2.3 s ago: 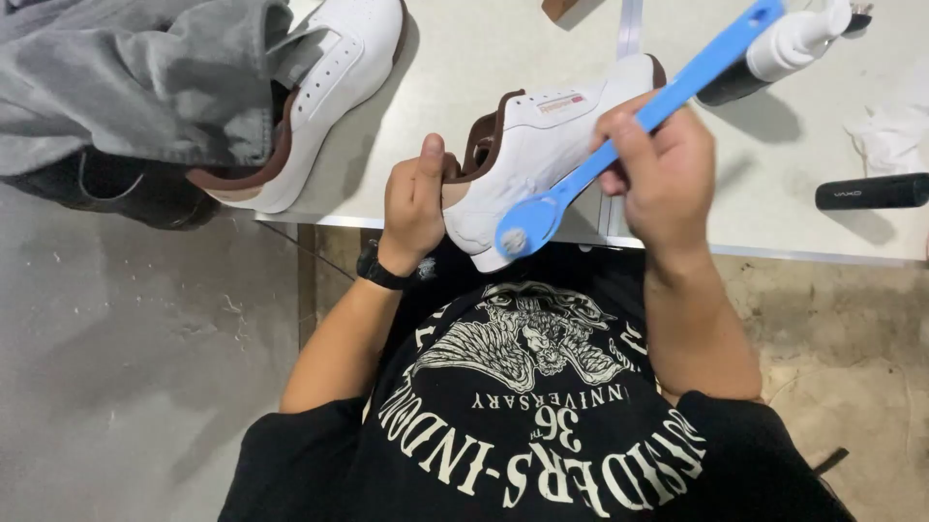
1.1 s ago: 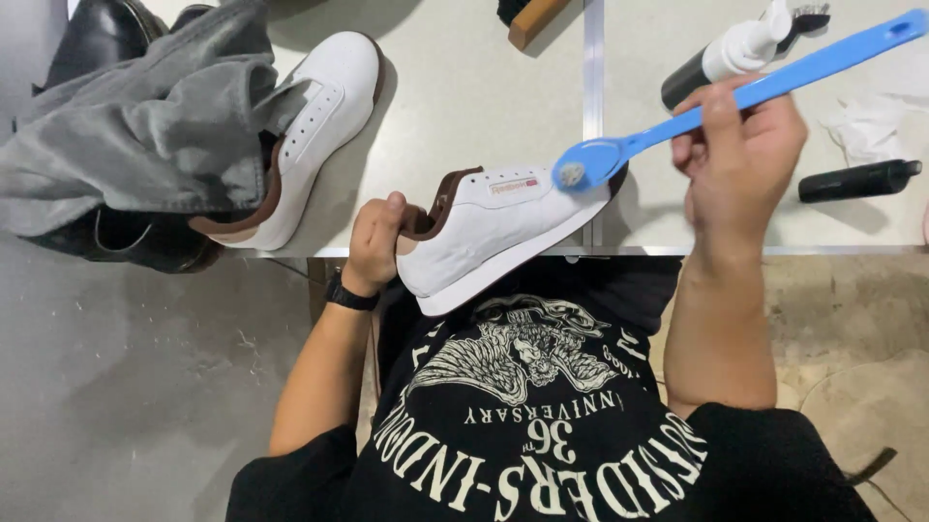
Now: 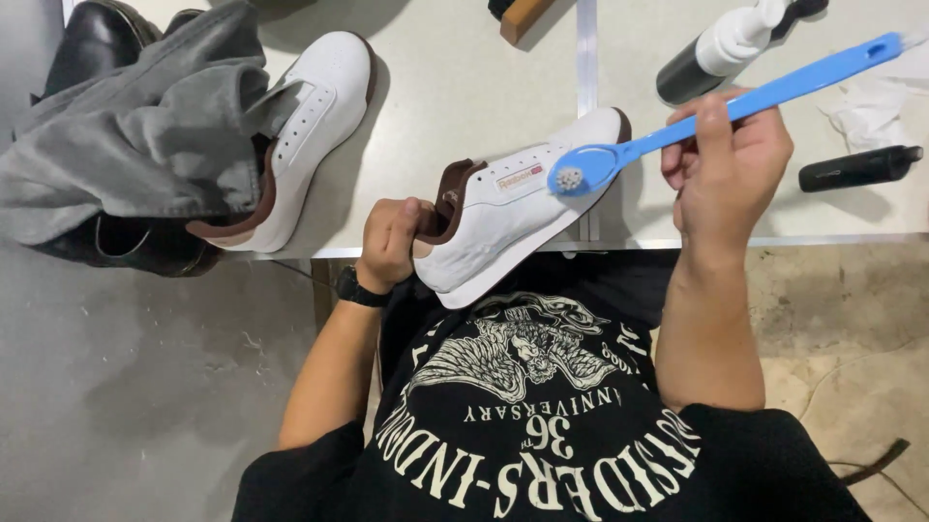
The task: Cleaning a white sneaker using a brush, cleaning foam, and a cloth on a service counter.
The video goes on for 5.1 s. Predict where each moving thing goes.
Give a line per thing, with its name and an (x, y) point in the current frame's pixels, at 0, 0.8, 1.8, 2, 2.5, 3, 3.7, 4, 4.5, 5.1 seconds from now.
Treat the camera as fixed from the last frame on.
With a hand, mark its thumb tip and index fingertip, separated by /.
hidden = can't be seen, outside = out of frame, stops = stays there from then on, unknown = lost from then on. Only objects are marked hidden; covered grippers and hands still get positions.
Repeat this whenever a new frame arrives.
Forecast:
white sneaker with brown collar: (511, 207) (505, 207) (511, 187) (516, 180) (547, 180) (548, 200) (570, 189) (564, 188) (567, 187) (567, 173)
long blue scrub brush: (726, 112) (701, 113) (679, 119) (634, 145) (669, 169) (724, 157) (729, 211) (755, 205) (759, 221) (750, 141)
left hand: (415, 201)/(405, 240) (410, 199)/(400, 238) (415, 183)/(412, 236) (414, 181)/(414, 236) (463, 175)/(447, 235) (494, 218)/(467, 244) (519, 209)/(515, 245) (518, 205)/(511, 245) (527, 194)/(526, 234) (523, 138)/(516, 189)
right hand: (711, 93)/(696, 118) (689, 94)/(679, 115) (675, 95)/(665, 117) (624, 127)/(604, 145) (640, 154)/(620, 177) (711, 135)/(689, 164) (705, 196)/(694, 210) (744, 180)/(719, 207) (765, 200)/(748, 215) (811, 78)/(770, 107)

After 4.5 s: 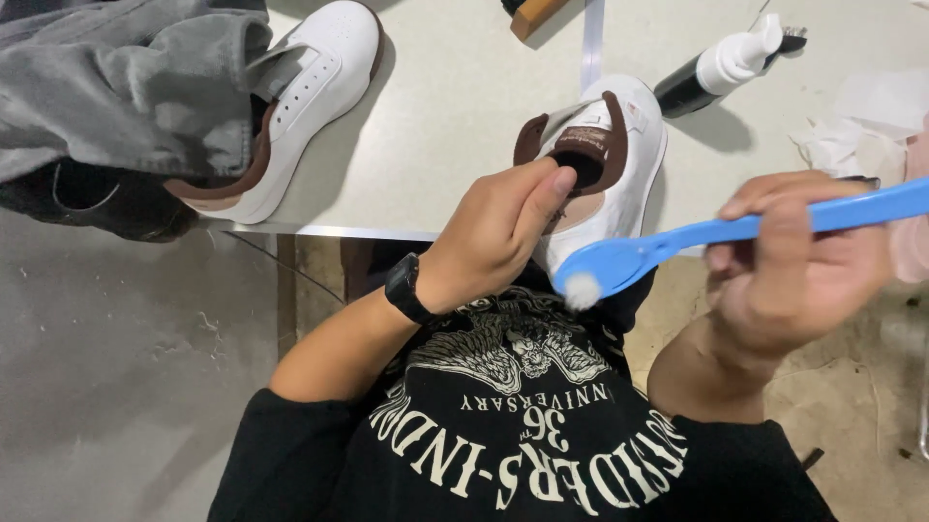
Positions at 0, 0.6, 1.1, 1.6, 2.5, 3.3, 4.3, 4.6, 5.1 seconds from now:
white sneaker with brown collar: (598, 174) (604, 160) (603, 152) (599, 154) (593, 164) (602, 193) (596, 195) (601, 193) (598, 201)
long blue scrub brush: (777, 223) (780, 145) (806, 158) (819, 152) (767, 126) (811, 184) (864, 173) (800, 189) (845, 166)
left hand: (562, 176)/(548, 220) (569, 118)/(546, 173) (579, 97)/(557, 159) (573, 91)/(617, 117) (549, 93)/(599, 108) (586, 141)/(624, 149) (543, 138)/(536, 199) (539, 128)/(540, 188) (579, 118)/(543, 168)
right hand: (787, 203)/(764, 218) (850, 88)/(799, 116) (885, 117)/(830, 140) (909, 120)/(854, 135) (776, 91)/(742, 116) (840, 146)/(801, 167) (870, 173)/(831, 166) (810, 174)/(773, 176) (879, 158)/(822, 161)

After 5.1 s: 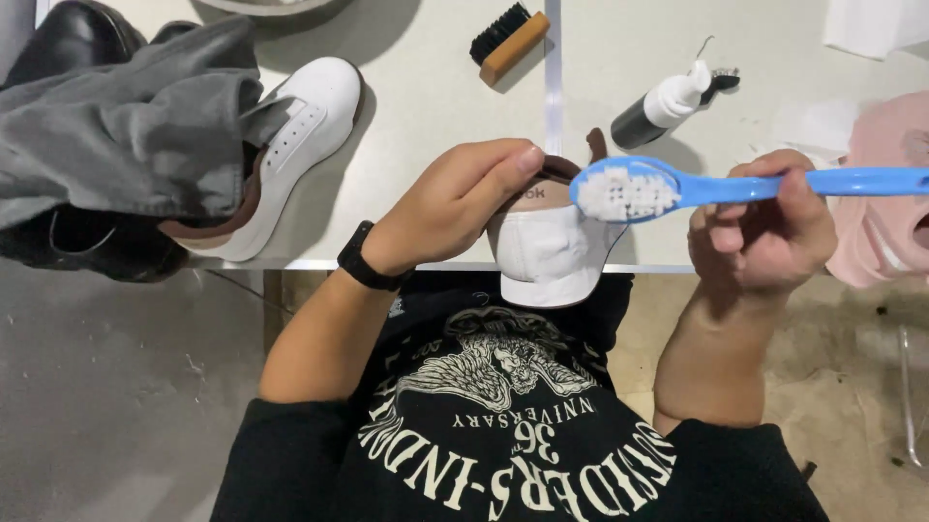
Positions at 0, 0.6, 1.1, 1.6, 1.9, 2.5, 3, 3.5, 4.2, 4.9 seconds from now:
white sneaker with brown collar: (557, 225) (553, 231) (553, 237) (552, 225) (552, 227) (550, 227) (545, 232) (546, 223) (551, 235) (547, 249)
long blue scrub brush: (769, 187) (734, 226) (727, 241) (732, 234) (738, 242) (750, 240) (756, 209) (754, 218) (727, 214) (735, 202)
left hand: (534, 154)/(508, 199) (547, 167)/(591, 195) (549, 167)/(582, 203) (547, 160)/(593, 185) (548, 166)/(595, 191) (544, 160)/(592, 184) (544, 159)/(543, 211) (540, 149)/(503, 194) (547, 169)/(573, 206) (553, 182)/(558, 224)
right hand: (796, 179)/(750, 183) (737, 221)/(697, 229) (736, 232)/(694, 247) (757, 228)/(710, 237) (751, 245)/(706, 249) (785, 231)/(738, 235) (790, 198)/(745, 200) (793, 200)/(749, 211) (751, 196)/(706, 209) (767, 186)/(721, 205)

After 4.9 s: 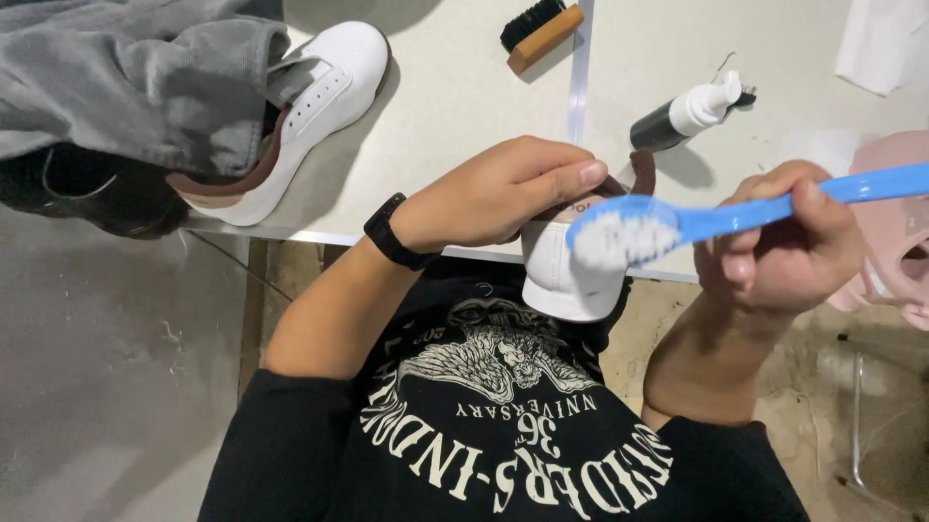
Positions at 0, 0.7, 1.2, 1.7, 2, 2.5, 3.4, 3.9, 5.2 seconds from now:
white sneaker with brown collar: (581, 239) (586, 241) (569, 227) (574, 222) (581, 220) (585, 211) (583, 200) (526, 203) (509, 221)
long blue scrub brush: (772, 210) (793, 216) (792, 194) (766, 187) (757, 196) (748, 210) (762, 219) (618, 244) (633, 230)
left hand: (599, 171)/(591, 216) (592, 170)/(571, 217) (558, 150)/(556, 198) (538, 151)/(506, 188) (550, 154)/(514, 192) (543, 152)/(512, 190) (539, 139)/(510, 181) (429, 159)/(434, 198) (409, 189)/(422, 228)
right hand: (804, 197)/(761, 211) (832, 202)/(794, 215) (832, 185)/(794, 200) (789, 170)/(749, 180) (765, 182)/(735, 199) (754, 197)/(720, 212) (778, 203)/(746, 218) (638, 238)/(615, 231) (640, 222)/(613, 218)

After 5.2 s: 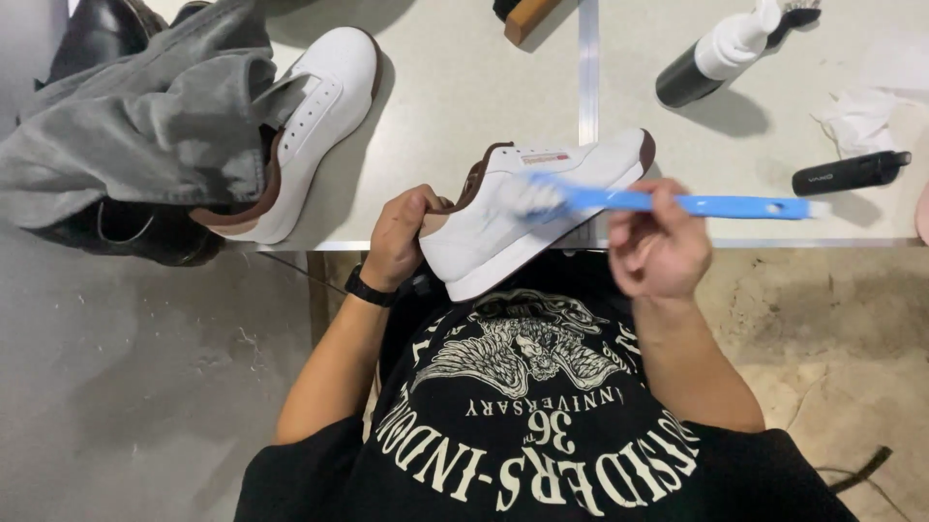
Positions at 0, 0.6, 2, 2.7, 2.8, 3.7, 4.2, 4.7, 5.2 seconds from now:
long blue scrub brush: (660, 203) (637, 223) (648, 227) (622, 237) (696, 194) (638, 228) (697, 189) (681, 202) (643, 229)
right hand: (667, 193)/(636, 191) (642, 207)/(614, 203) (648, 215)/(622, 213) (616, 228)/(592, 226) (702, 179)/(677, 173) (620, 217)/(601, 217) (693, 172)/(670, 166) (686, 191)/(662, 189) (642, 219)/(622, 215)

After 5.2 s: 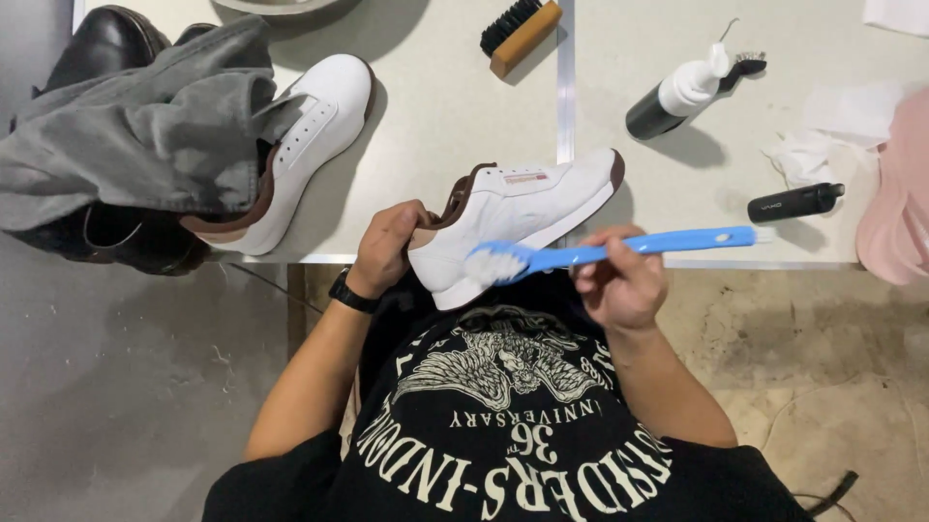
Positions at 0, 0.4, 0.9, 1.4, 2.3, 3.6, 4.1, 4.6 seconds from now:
long blue scrub brush: (615, 249) (612, 231) (635, 219) (668, 226) (707, 211) (567, 253) (628, 231) (653, 215)
right hand: (614, 239)/(596, 237) (610, 217)/(591, 215) (633, 202)/(612, 201) (675, 212)/(655, 212) (716, 204)/(697, 200) (570, 240)/(550, 245) (625, 216)/(602, 215) (658, 204)/(633, 202)

